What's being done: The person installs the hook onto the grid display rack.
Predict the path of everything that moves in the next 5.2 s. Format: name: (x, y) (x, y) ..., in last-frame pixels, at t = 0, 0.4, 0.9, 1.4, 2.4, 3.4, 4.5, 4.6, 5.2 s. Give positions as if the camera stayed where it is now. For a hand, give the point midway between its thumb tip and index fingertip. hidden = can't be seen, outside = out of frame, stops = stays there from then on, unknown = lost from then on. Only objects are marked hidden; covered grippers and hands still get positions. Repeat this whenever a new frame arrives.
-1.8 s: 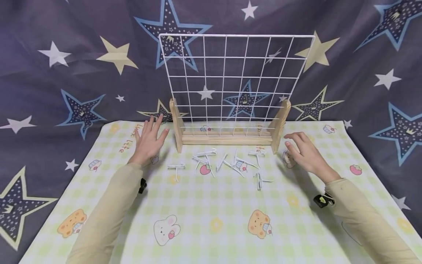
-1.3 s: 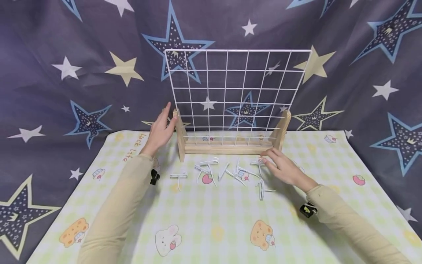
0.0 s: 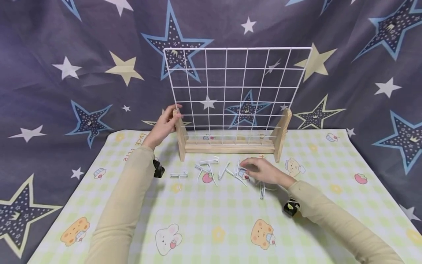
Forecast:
white metal hook: (241, 169) (240, 168) (241, 170) (241, 167) (241, 154) (239, 137) (235, 113) (235, 109) (236, 98)
right hand: (237, 168) (234, 165) (234, 166) (235, 164) (237, 150) (237, 135) (234, 109) (234, 106) (237, 91)

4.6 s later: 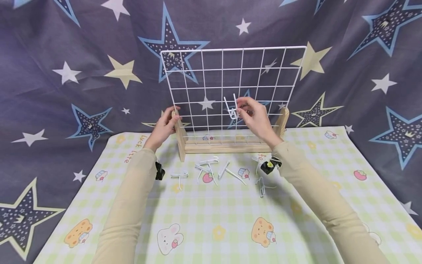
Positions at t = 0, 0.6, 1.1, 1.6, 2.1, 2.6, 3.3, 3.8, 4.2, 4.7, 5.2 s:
white metal hook: (232, 109) (233, 98) (231, 100) stops
right hand: (231, 106) (233, 91) (230, 93) (230, 100) (237, 115) (240, 125) (240, 138) (244, 146) (250, 154) (253, 162) (258, 164)

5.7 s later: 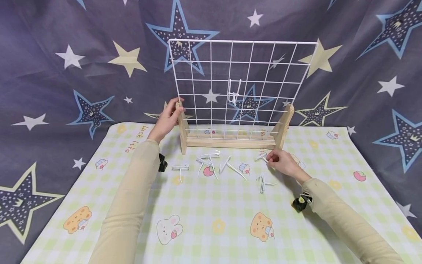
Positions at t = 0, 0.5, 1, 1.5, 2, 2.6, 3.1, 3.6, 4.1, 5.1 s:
white metal hook: (262, 157) (260, 154) (260, 154) (262, 151) (261, 142) (260, 134) (259, 128) (254, 126) (250, 123) (247, 129)
right hand: (262, 161) (261, 156) (260, 150) (261, 144) (260, 138) (261, 130) (261, 124) (256, 122) (251, 120) (242, 134)

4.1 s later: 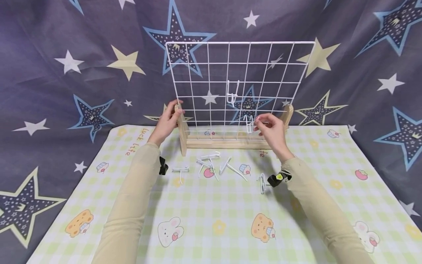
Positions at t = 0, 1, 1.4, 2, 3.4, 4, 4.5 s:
right hand: (250, 120) (241, 135) (241, 136) (242, 140) (246, 162) (256, 169) (262, 178)

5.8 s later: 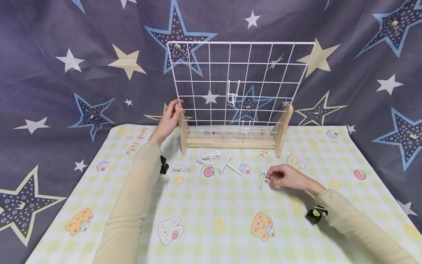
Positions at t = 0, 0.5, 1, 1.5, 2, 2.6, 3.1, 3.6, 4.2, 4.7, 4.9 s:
white metal hook: (264, 180) (264, 169) (267, 168) (266, 161) (264, 151) (266, 139) (265, 131) (265, 117) (271, 103) stops
right hand: (262, 181) (263, 166) (266, 160) (267, 155) (267, 148) (270, 137) (269, 127) (270, 114) (277, 101) (273, 97) (269, 100)

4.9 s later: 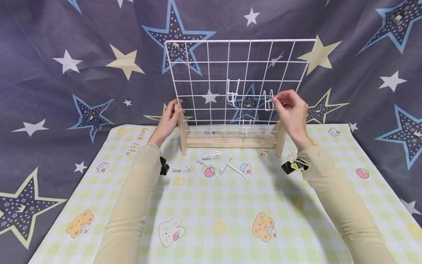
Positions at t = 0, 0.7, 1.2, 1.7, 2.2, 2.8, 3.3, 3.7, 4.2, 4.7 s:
right hand: (270, 99) (261, 109) (261, 112) (256, 124) (244, 132) (225, 153) (223, 161) (226, 162) stops

